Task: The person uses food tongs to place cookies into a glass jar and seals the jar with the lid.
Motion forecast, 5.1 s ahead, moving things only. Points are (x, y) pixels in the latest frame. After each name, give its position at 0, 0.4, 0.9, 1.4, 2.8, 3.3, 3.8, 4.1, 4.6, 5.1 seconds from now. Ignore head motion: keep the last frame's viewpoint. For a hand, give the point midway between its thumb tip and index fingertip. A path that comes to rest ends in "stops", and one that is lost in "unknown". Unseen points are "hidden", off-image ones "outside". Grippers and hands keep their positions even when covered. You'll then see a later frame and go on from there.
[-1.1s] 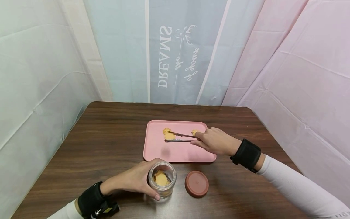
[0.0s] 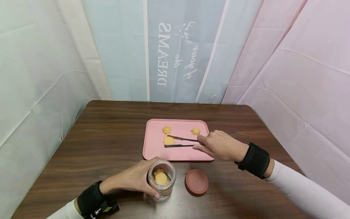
metal food tongs: (189, 140) (189, 143) (190, 148) (189, 154) (189, 160) (189, 158) (191, 147) (193, 141) (194, 131) (195, 129)
yellow butter cookie: (170, 141) (168, 145) (168, 151) (166, 158) (161, 178) stops
right hand: (204, 149) (204, 152) (206, 157) (204, 164) (204, 171) (204, 169) (206, 159) (207, 153) (207, 142) (206, 140)

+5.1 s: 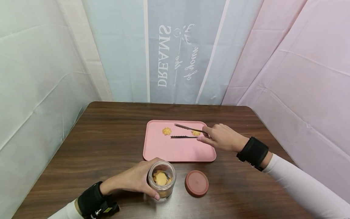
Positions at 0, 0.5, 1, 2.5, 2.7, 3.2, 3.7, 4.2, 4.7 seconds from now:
metal food tongs: (195, 130) (194, 129) (193, 126) (189, 127) (187, 128) (186, 128) (184, 128) stops
right hand: (207, 140) (205, 138) (203, 135) (197, 135) (195, 135) (194, 136) (192, 137) stops

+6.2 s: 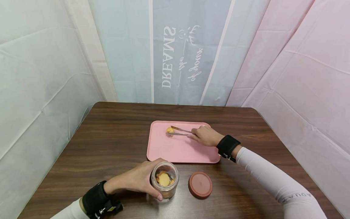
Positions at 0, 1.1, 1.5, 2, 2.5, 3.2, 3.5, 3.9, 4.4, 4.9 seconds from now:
metal food tongs: (186, 131) (188, 130) (189, 129) (190, 130) (191, 132) (191, 135) (192, 134) (191, 139) (191, 146) (191, 158)
yellow butter cookie: (170, 130) (170, 128) (171, 128) (172, 128) (171, 132) (170, 135) (170, 134) (168, 141) (168, 149) (166, 164)
right hand: (195, 138) (197, 138) (198, 137) (200, 138) (201, 141) (202, 143) (204, 144) (204, 149) (206, 157) (207, 167)

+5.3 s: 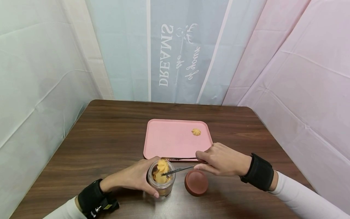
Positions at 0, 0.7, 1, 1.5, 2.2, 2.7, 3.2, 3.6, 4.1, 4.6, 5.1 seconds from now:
metal food tongs: (189, 158) (190, 154) (192, 149) (198, 141) (205, 133) (208, 132) (212, 131) stops
yellow butter cookie: (163, 166) (160, 176) stops
right hand: (204, 168) (206, 165) (207, 160) (211, 152) (218, 145) (221, 143) (224, 141) stops

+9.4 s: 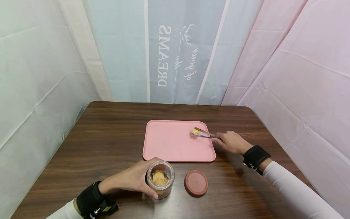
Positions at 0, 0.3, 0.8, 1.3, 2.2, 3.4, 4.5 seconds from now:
metal food tongs: (209, 134) (208, 134) (207, 134) (206, 135) (203, 137) (197, 141) (190, 150)
yellow butter cookie: (195, 131) (194, 132) (191, 133) (189, 133) (185, 137) (177, 142) (168, 154)
right hand: (220, 143) (220, 143) (217, 144) (217, 144) (215, 147) (211, 150) (207, 161)

